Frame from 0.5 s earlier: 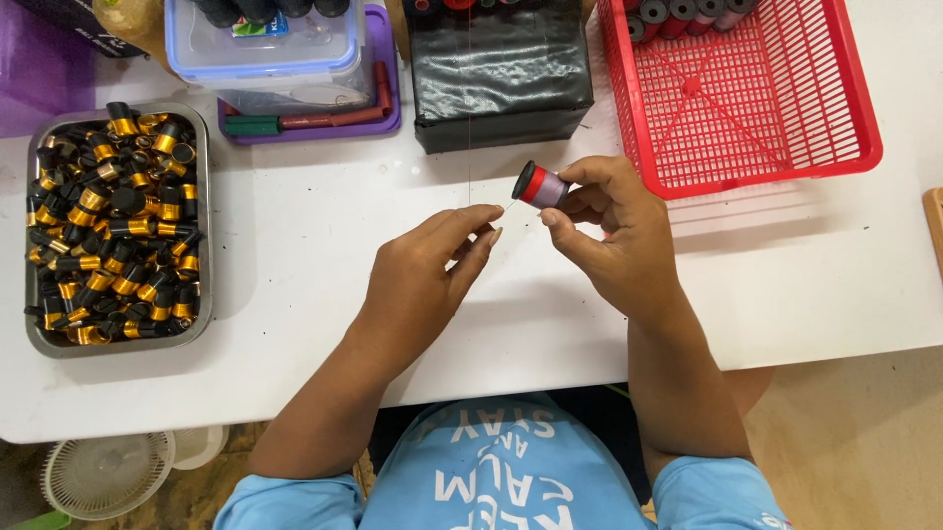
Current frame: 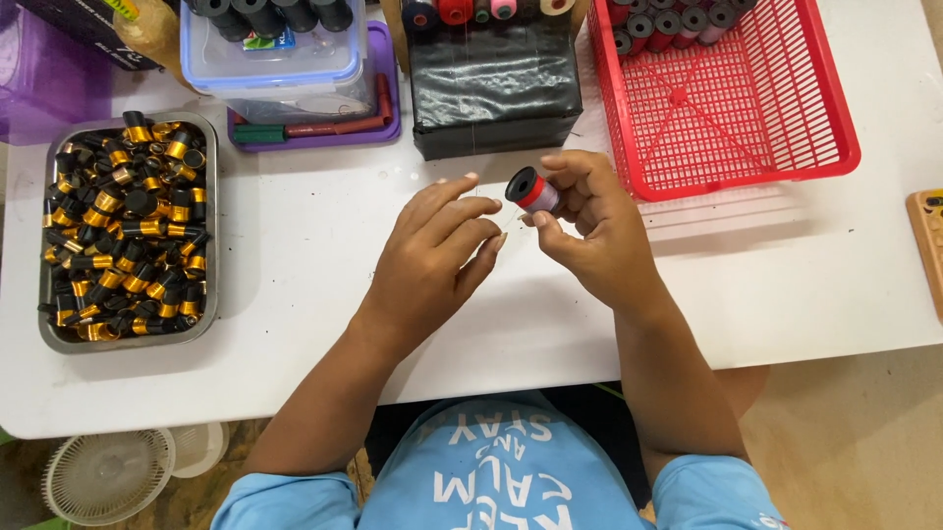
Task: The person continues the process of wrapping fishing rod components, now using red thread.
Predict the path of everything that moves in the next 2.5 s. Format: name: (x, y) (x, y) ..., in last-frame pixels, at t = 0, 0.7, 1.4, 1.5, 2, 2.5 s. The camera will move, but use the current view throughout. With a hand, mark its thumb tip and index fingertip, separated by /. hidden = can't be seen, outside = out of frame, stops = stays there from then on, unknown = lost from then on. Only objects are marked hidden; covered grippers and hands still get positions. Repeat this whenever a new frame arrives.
black cylindrical rod component with red and silver wrapping: (532, 191) (525, 212) (534, 207) (533, 204) stops
right hand: (535, 220)/(548, 169) (527, 234)/(517, 181) (533, 228)/(532, 182) (537, 228)/(529, 172) (546, 216)/(551, 178) (544, 221)/(548, 184)

